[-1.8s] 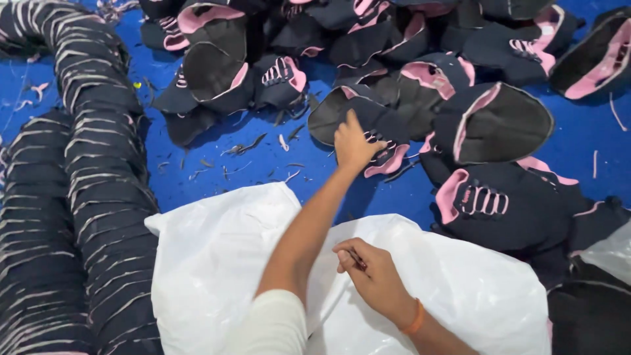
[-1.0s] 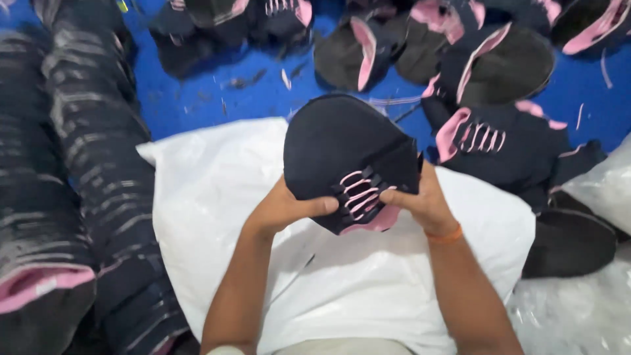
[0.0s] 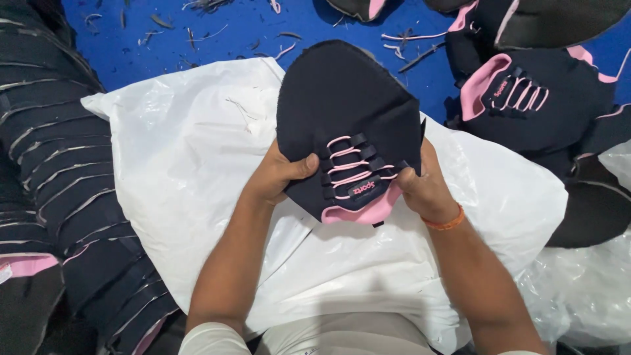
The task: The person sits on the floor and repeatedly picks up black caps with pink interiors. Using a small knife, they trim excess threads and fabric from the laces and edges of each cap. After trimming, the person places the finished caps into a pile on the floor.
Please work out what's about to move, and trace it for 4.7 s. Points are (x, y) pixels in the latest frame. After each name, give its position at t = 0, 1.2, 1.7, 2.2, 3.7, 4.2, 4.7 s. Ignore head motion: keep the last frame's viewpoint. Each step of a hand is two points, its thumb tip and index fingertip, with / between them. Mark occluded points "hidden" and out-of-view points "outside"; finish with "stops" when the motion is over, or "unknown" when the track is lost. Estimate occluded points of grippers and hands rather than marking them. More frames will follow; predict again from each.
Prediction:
dark fabric shoe upper with pink laces and lining: (348, 131) (388, 90) (355, 92) (355, 98) (357, 102) (355, 99) (356, 94)
red-handled thread snips: (422, 133) (449, 133) (460, 147) (357, 162) (361, 155) stops
left hand: (318, 160)/(324, 123) (341, 146)/(336, 115) (317, 138)/(308, 106) (325, 146)/(321, 116) (331, 155)/(321, 112) (330, 152)/(328, 133) (328, 152)/(328, 133)
right hand: (406, 177)/(381, 123) (388, 151)/(425, 107) (478, 157)/(449, 122) (349, 169)/(362, 148) (353, 166)/(363, 151) stops

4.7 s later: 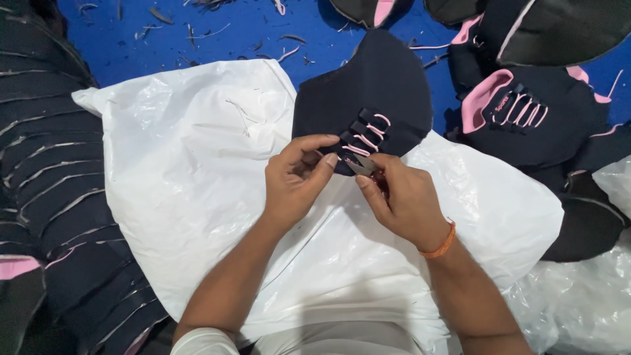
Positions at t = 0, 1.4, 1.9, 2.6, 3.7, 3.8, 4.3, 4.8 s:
dark fabric shoe upper with pink laces and lining: (364, 103) (364, 108) (373, 108) (368, 104) (354, 119) (348, 118) (356, 105) (364, 109)
red-handled thread snips: (365, 167) (367, 162) (370, 158) (368, 156) (441, 140) (423, 153) (356, 161) (349, 158)
left hand: (333, 159)/(333, 140) (338, 167)/(344, 139) (345, 168)/(351, 141) (342, 167)/(342, 138) (336, 157)/(337, 148) (331, 150)/(333, 144) (316, 137)/(312, 141) (326, 147)/(321, 150)
right hand: (358, 179)/(370, 161) (360, 174)/(373, 160) (359, 168)/(373, 158) (362, 167)/(380, 150) (399, 151)/(416, 127) (392, 150)/(406, 133) (344, 172)/(365, 151) (344, 173)/(359, 148)

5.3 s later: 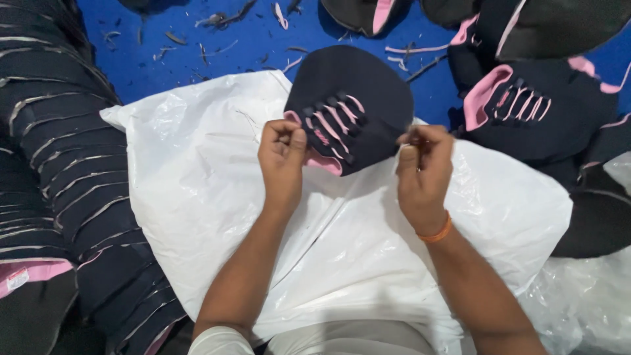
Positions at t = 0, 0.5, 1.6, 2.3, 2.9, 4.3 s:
dark fabric shoe upper with pink laces and lining: (348, 109) (369, 108) (360, 145) (368, 135) (362, 141) (369, 137)
red-handled thread snips: (419, 146) (442, 138) (430, 153) (436, 147) (429, 148) (436, 143)
left hand: (303, 132)/(298, 129) (307, 134)/(294, 118) (316, 135)/(295, 118) (360, 185)/(357, 173) (346, 170)/(345, 169) (337, 162)/(335, 155)
right hand: (394, 150)/(405, 138) (406, 137)/(408, 136) (389, 167)/(386, 148) (395, 156)/(396, 142) (386, 161)/(387, 146) (395, 151)/(393, 140)

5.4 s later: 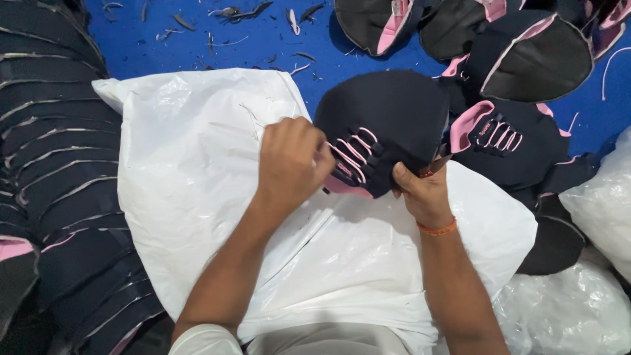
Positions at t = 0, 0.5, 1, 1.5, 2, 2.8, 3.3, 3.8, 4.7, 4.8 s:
dark fabric shoe upper with pink laces and lining: (381, 132) (381, 135) (375, 138) (362, 143) (357, 159) (362, 165) (362, 166) (368, 163) (358, 155) (361, 155)
red-handled thread snips: (436, 165) (439, 165) (439, 162) (415, 166) (410, 172) (418, 174) (416, 172) (440, 163) (420, 171) (418, 170)
left hand: (327, 151)/(322, 147) (341, 152)/(339, 140) (338, 153)/(337, 144) (328, 155)/(322, 152) (341, 173)/(343, 163) (345, 185)/(344, 174) (340, 176)/(333, 171) (343, 150)/(329, 119) (326, 160)/(333, 140) (328, 163)/(333, 141)
right hand: (397, 164)/(401, 146) (405, 161)/(407, 148) (405, 162)/(408, 149) (383, 172)/(379, 163) (379, 179)/(373, 165) (384, 184)/(382, 162) (380, 183)/(375, 164) (405, 174)/(400, 141) (392, 196)/(391, 141) (382, 197)/(387, 141)

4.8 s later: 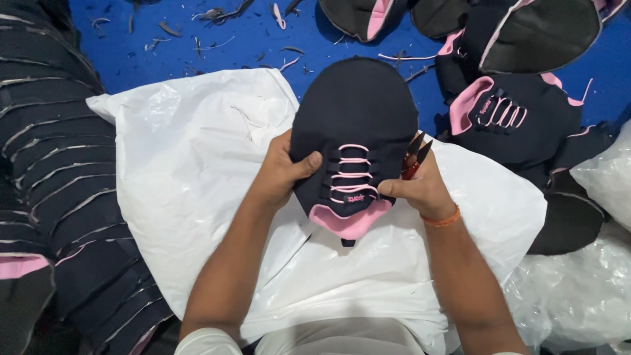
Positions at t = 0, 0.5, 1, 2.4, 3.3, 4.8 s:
dark fabric shoe upper with pink laces and lining: (354, 146) (354, 141) (350, 148) (375, 127) (364, 134) (352, 130)
red-handled thread snips: (414, 157) (406, 163) (423, 151) (445, 149) (427, 152) (429, 152)
left hand: (320, 157)/(325, 133) (323, 163)/(328, 138) (323, 151)/(317, 124) (328, 162)/(322, 158) (322, 152)/(316, 149) (274, 126)/(274, 112)
right hand: (378, 188)/(380, 129) (365, 191)/(383, 124) (383, 172)/(386, 119) (400, 154)/(423, 111) (383, 164)/(390, 130) (387, 158)/(399, 119)

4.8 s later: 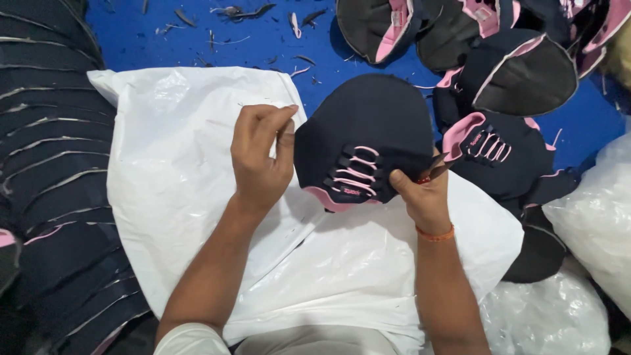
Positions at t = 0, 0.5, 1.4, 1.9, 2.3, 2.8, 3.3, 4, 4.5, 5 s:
dark fabric shoe upper with pink laces and lining: (364, 141) (358, 153) (363, 165) (371, 158) (372, 158) (242, 222) (285, 187) (317, 192) (401, 279) (316, 191)
red-handled thread snips: (435, 170) (406, 174) (407, 168) (435, 165) (442, 157) (381, 156) (380, 180) (429, 179) (433, 178) (437, 176)
left hand: (294, 127)/(298, 113) (341, 157)/(338, 152) (345, 182)/(359, 161) (335, 166)/(347, 153) (332, 164)/(339, 148) (322, 248)/(306, 209) (338, 257)/(342, 216) (249, 254)/(160, 236) outside/(406, 316) (259, 219)/(234, 183)
right hand: (395, 171)/(409, 135) (372, 184)/(374, 156) (382, 175)/(376, 143) (408, 174)/(403, 144) (419, 166)/(429, 177) (368, 164)/(364, 158) (356, 189)/(351, 177) (418, 186)/(388, 179) (428, 185)/(403, 185) (427, 178)/(403, 174)

